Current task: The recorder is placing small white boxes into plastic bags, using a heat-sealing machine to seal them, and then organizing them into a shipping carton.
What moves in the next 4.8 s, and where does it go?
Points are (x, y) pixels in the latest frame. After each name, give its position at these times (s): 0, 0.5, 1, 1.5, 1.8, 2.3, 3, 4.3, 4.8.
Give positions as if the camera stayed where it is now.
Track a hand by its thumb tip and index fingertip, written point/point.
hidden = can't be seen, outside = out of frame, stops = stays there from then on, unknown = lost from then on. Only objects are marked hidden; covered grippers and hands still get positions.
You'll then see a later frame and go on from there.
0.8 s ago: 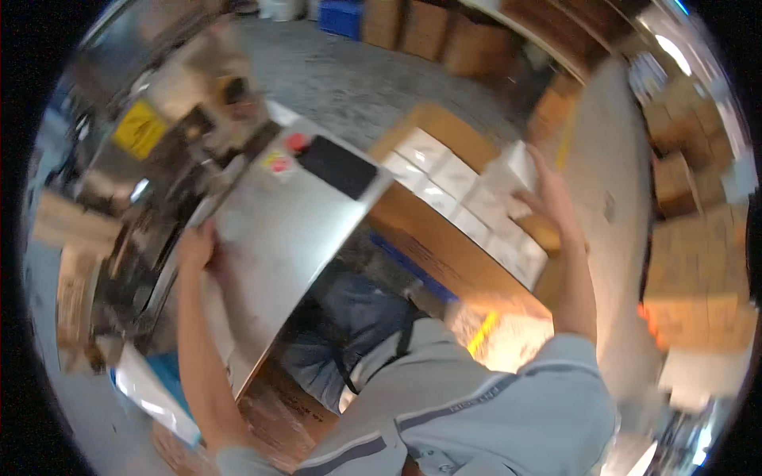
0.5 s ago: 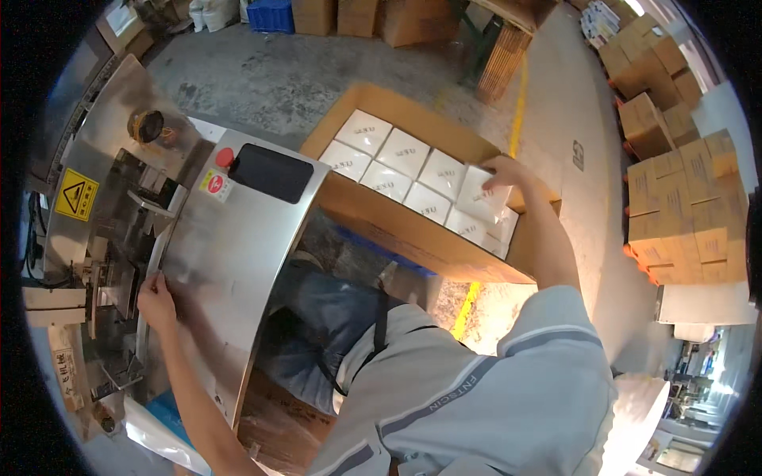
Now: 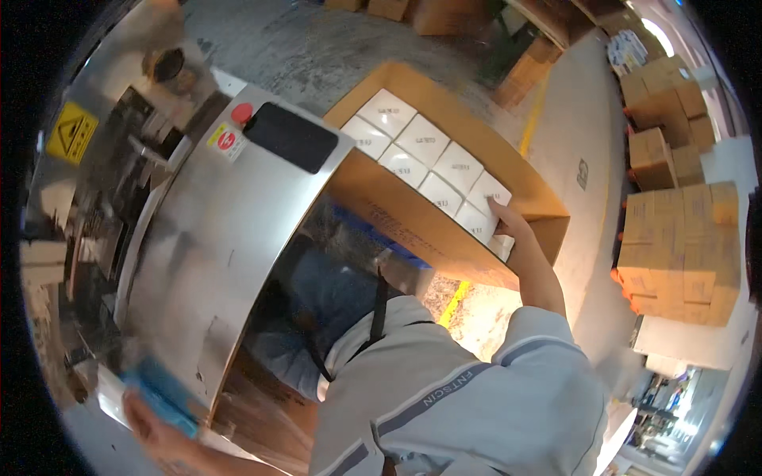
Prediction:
clear plastic bag: hidden hidden (135, 434) (190, 394) (219, 378) (241, 378) (238, 368) (140, 295) (143, 292)
left hand: (138, 399)/(131, 393) outside (126, 443)/(124, 445) (199, 394)/(187, 380) (223, 382)/(218, 371) (235, 364)/(248, 366) (247, 356)/(243, 352) (107, 256)/(95, 255) (206, 306)/(176, 308)
right hand: (491, 199)/(487, 211) (414, 152)/(415, 145) (365, 128)/(360, 118) (197, 334)/(135, 281) (228, 340)/(222, 325) (226, 324)/(227, 315) (247, 338)/(246, 333) (118, 267)/(106, 250) (124, 261)/(112, 240)

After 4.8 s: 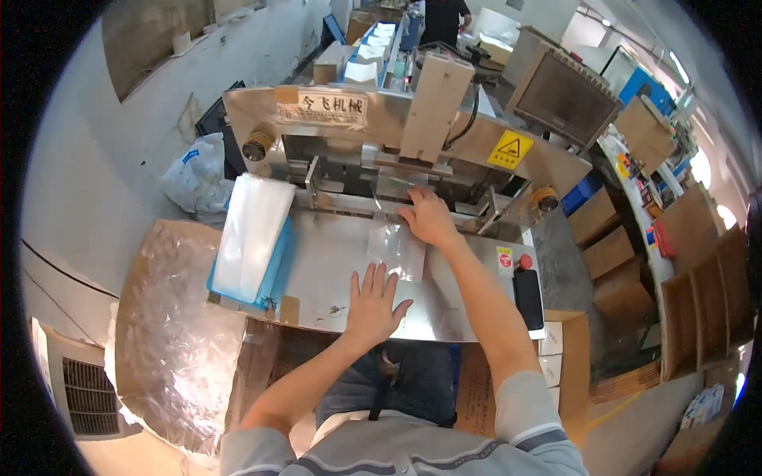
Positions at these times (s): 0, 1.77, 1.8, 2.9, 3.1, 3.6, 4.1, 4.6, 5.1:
clear plastic bag: (396, 238) (395, 237) (395, 237) (425, 305) (444, 307) (577, 392) (530, 465) (518, 465) hidden
small white box: hidden (396, 230) (396, 230) (425, 305) (444, 307) (577, 392) (531, 464) (519, 464) hidden
left hand: (413, 302)/(397, 275) (388, 270)/(359, 243) (385, 262)/(356, 236) (427, 307)/(418, 249) (431, 255)/(419, 232) (390, 220)/(375, 218) (349, 241)/(346, 232) (182, 243)/(188, 229) (220, 236)/(212, 226)
right hand: (406, 210)/(415, 191) (435, 254)/(443, 237) (433, 252)/(441, 236) (441, 314)/(438, 258) (459, 316)/(466, 271) (576, 407)/(603, 390) (536, 473)/(537, 472) (507, 471)/(509, 467) (546, 372)/(548, 368)

